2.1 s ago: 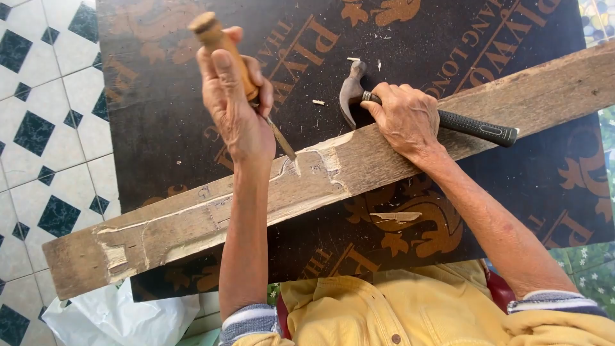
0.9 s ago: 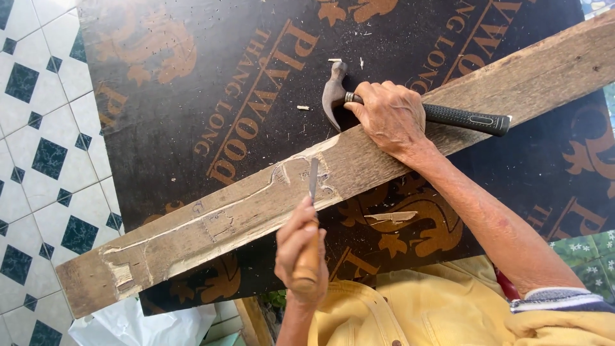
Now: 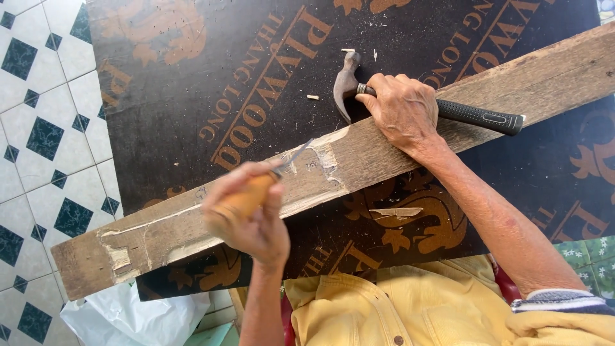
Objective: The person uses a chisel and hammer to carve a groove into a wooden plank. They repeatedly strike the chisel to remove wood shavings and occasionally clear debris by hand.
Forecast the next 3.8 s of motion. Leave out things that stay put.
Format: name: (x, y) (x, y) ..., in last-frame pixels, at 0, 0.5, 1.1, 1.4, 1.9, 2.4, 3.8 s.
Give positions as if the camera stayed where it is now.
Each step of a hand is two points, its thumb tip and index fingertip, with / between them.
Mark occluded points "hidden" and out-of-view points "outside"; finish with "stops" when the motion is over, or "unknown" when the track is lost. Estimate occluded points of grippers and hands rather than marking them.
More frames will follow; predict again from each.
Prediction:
wood-handled chisel: (255, 189) (272, 151) (285, 150) (303, 136) (293, 140) (315, 144) (311, 125)
claw hammer with black grip: (423, 106) (422, 106) (424, 107) (424, 105) (432, 91) (442, 153) (522, 97)
left hand: (280, 184)/(243, 173) (287, 151)/(256, 115) (300, 152)/(288, 118) (292, 130)/(325, 134) (321, 141)/(319, 139) (332, 142)/(323, 140) (331, 132)/(319, 125)
right hand: (360, 93)/(373, 91) (359, 93)/(372, 92) (358, 94)/(377, 94) (357, 93)/(378, 92) (377, 67)/(391, 69) (356, 147)/(356, 143) (462, 100)/(452, 76)

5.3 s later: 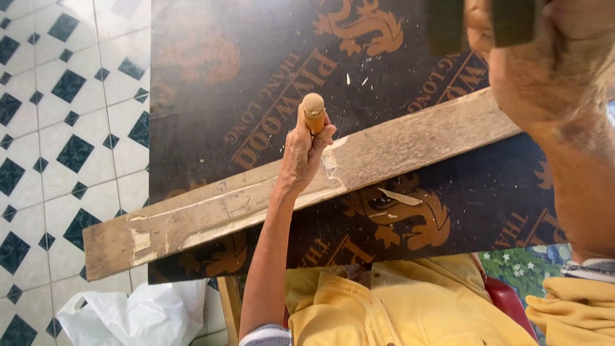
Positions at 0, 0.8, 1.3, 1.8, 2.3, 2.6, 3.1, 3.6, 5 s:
wood-handled chisel: (315, 117) (311, 119) (239, 142) (255, 133) (263, 129) (270, 127) (293, 127) (303, 124) (281, 138)
claw hammer with black grip: (514, 19) (413, 105) (436, 144) (436, 144) (435, 145) (435, 145) (426, 109) (408, 74) (434, 156)
left hand: (332, 128)/(327, 119) (328, 127)/(325, 118) (243, 133)/(246, 132) (264, 126)/(264, 127) (279, 122)/(276, 123) (289, 123)/(284, 122) (313, 130)/(303, 123) (319, 131)/(304, 123) (302, 135)/(299, 134)
right hand: outside/(476, 29) (378, 102)/(387, 103) (397, 131)/(408, 129) (395, 132)/(406, 128) (396, 133)/(406, 127) (395, 133)/(405, 128) (398, 104)/(399, 99) (373, 67)/(372, 65) (396, 142)/(402, 147)

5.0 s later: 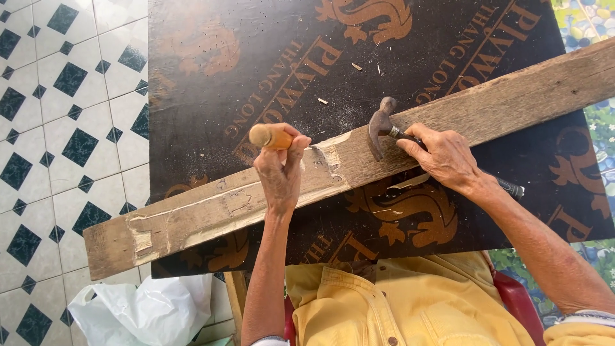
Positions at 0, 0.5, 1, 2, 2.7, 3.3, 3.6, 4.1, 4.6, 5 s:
wood-handled chisel: (281, 139) (293, 129) (296, 120) (273, 153) (309, 124) (269, 145) (252, 161) (300, 138) (317, 145) (314, 148)
claw hammer with black grip: (442, 156) (395, 108) (404, 103) (450, 158) (423, 89) (437, 140) (449, 153) (448, 155) (439, 127) (420, 132)
left hand: (302, 136)/(300, 135) (321, 123)/(298, 107) (318, 126)/(304, 131) (296, 146)/(298, 147) (330, 132)/(315, 109) (287, 141)/(290, 140) (254, 157)/(262, 152) (321, 144)/(319, 141) (334, 143)/(327, 140) (334, 144)/(325, 131)
right hand: (402, 140)/(409, 145) (412, 95)/(422, 82) (367, 103)/(369, 106) (412, 142)/(416, 146) (384, 82)/(383, 80) (406, 126)/(408, 132) (410, 139)/(415, 143) (409, 139)/(413, 142) (405, 106)/(395, 101) (378, 112)/(385, 106)

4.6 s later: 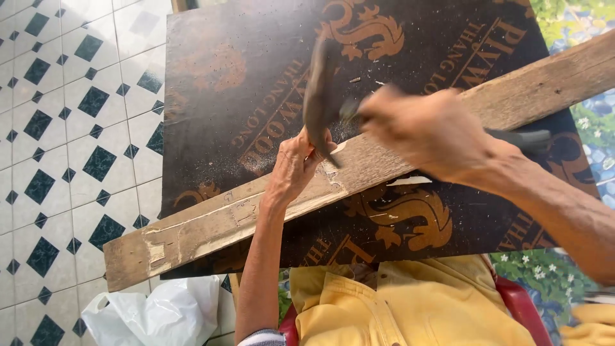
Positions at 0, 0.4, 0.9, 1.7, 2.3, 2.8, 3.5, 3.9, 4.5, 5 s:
wood-handled chisel: (315, 149) (313, 151) (272, 156) (310, 151) (316, 136) (317, 138) (263, 153) (267, 147) (310, 131) (310, 138)
claw hammer with black grip: (418, 125) (403, 131) (455, 164) (454, 169) (445, 125) (410, 130) (447, 147) (449, 163) (442, 152) (410, 120)
left hand: (331, 146)/(324, 145) (330, 147)/(323, 136) (293, 154)/(295, 152) (326, 156)/(327, 152) (330, 151)/(328, 146) (329, 152)/(323, 152) (273, 151)/(279, 147) (280, 145)/(281, 142) (325, 139)/(321, 137) (329, 143)/(320, 144)
right hand: (386, 107)/(379, 104) (365, 114)/(371, 109) (418, 151)/(422, 152) (420, 153)/(424, 157) (423, 121)/(420, 114) (377, 133)/(377, 131) (415, 137)/(419, 142) (413, 147)/(418, 151) (409, 138)/(414, 144) (370, 119)/(374, 122)

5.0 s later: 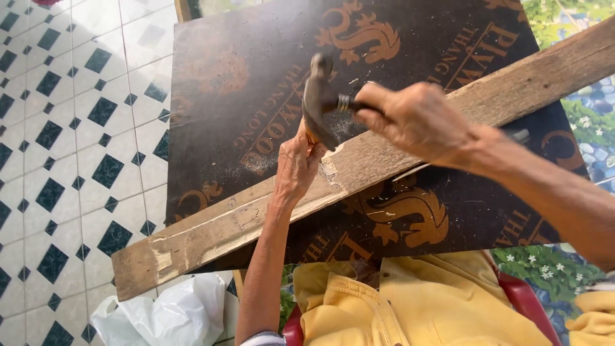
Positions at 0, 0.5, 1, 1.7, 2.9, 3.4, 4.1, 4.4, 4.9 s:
wood-handled chisel: (310, 136) (310, 132) (262, 139) (289, 140) (313, 129) (309, 128) (319, 152) (317, 155) (314, 159)
claw hammer with black grip: (404, 115) (408, 113) (433, 142) (430, 147) (412, 77) (432, 132) (437, 152) stops
left hand: (329, 141)/(319, 142) (327, 141)/(321, 139) (273, 133)/(277, 134) (309, 140)/(310, 141) (327, 142)/(322, 135) (327, 144)/(323, 142) (335, 159)/(333, 159) (336, 162)/(333, 164) (334, 164)/(332, 167)
right hand: (366, 115)/(370, 119) (377, 109)/(381, 112) (390, 141)/(397, 134) (388, 141)/(397, 136) (371, 76)/(370, 78) (389, 128)/(398, 131) (390, 148)/(401, 143) stops

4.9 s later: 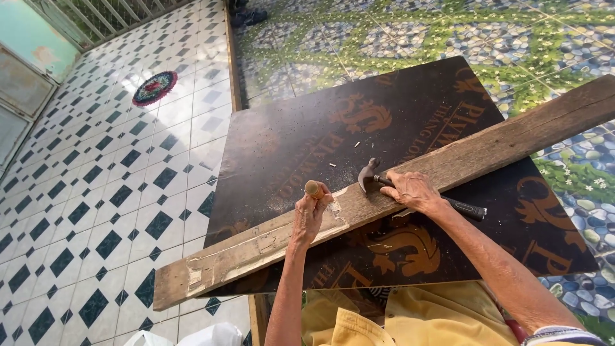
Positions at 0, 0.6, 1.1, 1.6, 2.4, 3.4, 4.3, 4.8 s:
wood-handled chisel: (316, 191) (317, 194) (293, 177) (298, 179) (290, 176) (298, 172) (276, 178) (287, 182)
claw hammer with black grip: (418, 193) (419, 195) (418, 198) (416, 198) (413, 196) (363, 139) (385, 167) (414, 196)
left hand: (331, 195)/(330, 198) (331, 195)/(331, 197) (308, 177)/(310, 177) (313, 181)/(315, 182) (306, 177)/(302, 175) (312, 175)/(304, 172) (292, 176)/(292, 177) (303, 181)/(302, 181)
right hand: (384, 189)/(393, 187) (383, 189)/(393, 186) (384, 192)/(394, 189) (382, 191)/(392, 189) (381, 190)/(391, 188) (341, 142)/(342, 139) (363, 161)/(367, 171) (389, 188)/(395, 195)

